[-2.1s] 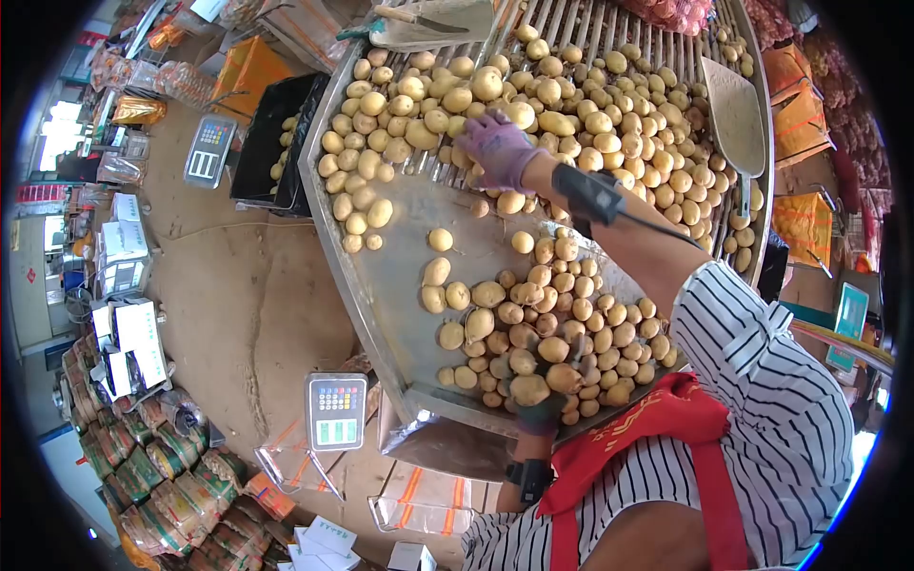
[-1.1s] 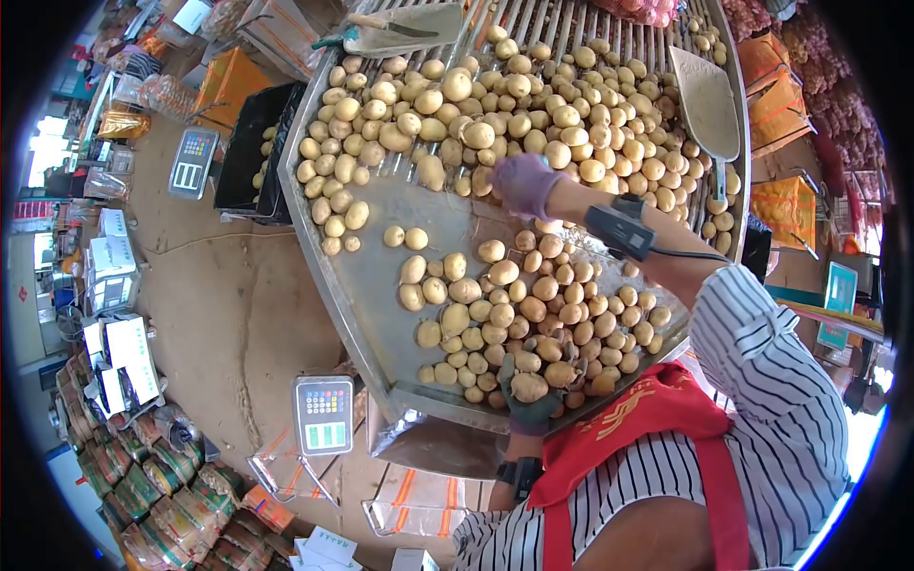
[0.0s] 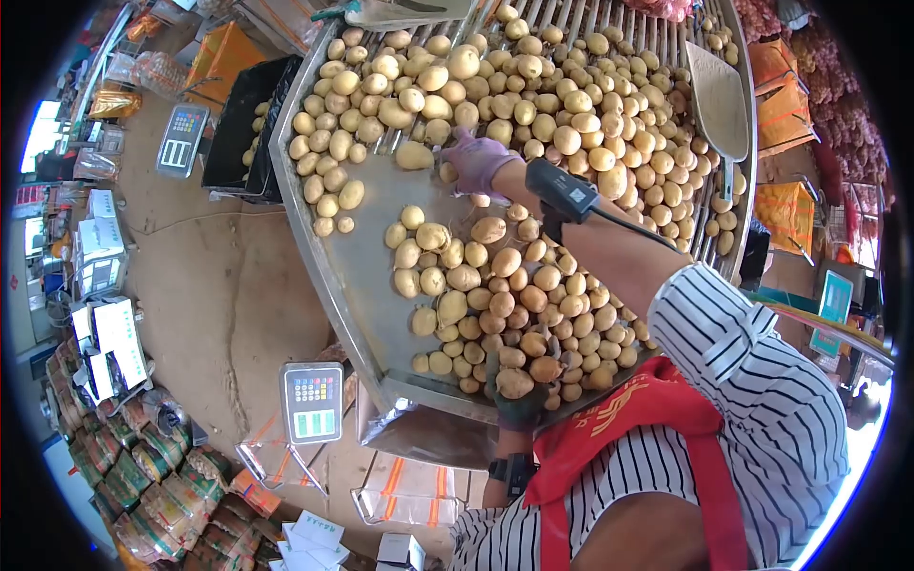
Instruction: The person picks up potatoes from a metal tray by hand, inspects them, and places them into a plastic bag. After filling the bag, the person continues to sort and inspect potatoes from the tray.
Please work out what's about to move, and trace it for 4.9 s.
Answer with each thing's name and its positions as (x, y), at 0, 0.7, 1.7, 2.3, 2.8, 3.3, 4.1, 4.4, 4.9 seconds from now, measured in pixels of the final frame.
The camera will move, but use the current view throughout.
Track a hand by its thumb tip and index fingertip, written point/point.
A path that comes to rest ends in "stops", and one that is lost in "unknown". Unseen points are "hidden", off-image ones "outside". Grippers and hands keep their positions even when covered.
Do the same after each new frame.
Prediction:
handful of yellow potatoes: (523, 375) (519, 384) (747, 420) hidden hidden hidden hidden hidden hidden
left hand: (551, 379)/(501, 347) (550, 385)/(506, 357) (764, 415)/(758, 412) (621, 393)/(628, 383) (589, 342)/(585, 328) (605, 319)/(601, 297) (626, 272)/(628, 271) (598, 271)/(602, 269) (591, 120)/(559, 96)
right hand: (458, 194)/(446, 159) (500, 252)/(494, 227) (739, 425)/(736, 418) (692, 296)/(699, 278) (706, 361)/(707, 352) (651, 350)/(658, 316) (639, 294)/(633, 268) (643, 238)/(650, 204) (644, 159)/(651, 127)

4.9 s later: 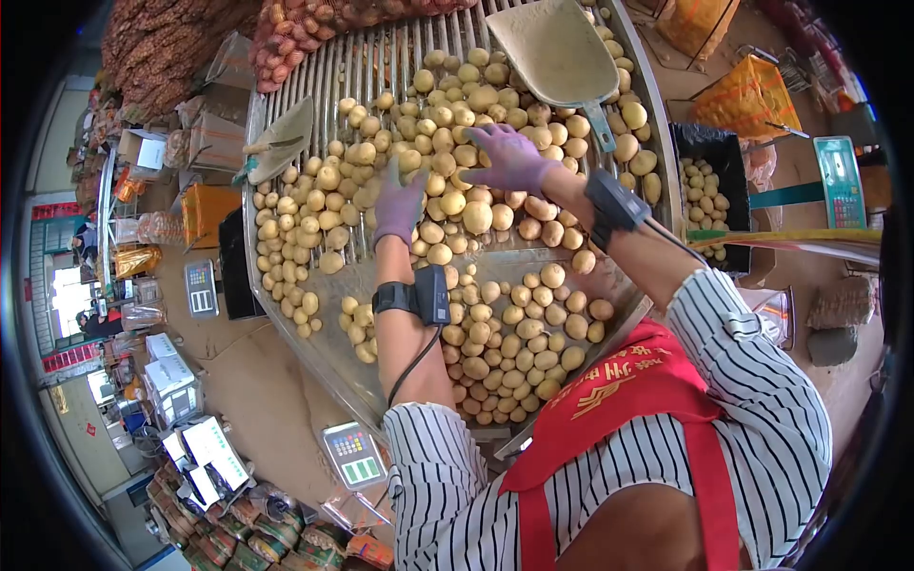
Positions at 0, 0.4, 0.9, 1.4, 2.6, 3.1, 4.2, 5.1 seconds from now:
handful of small yellow potatoes: hidden hidden hidden hidden (509, 373) (527, 393) (463, 413) (484, 425)
left hand: (418, 173)/(393, 165) (494, 277)/(466, 243) (447, 273)/(436, 265) (450, 248)/(428, 238) (552, 368)/(527, 349) (541, 375)/(517, 365) (492, 401)/(457, 399) (511, 416)/(470, 409)
right hand: (468, 182)/(471, 141) (489, 222)/(487, 199) (545, 166)/(541, 150) (474, 160)/(453, 133) (511, 369)/(483, 342) (483, 301)/(474, 279) (465, 304)/(444, 300) (497, 407)/(478, 377)

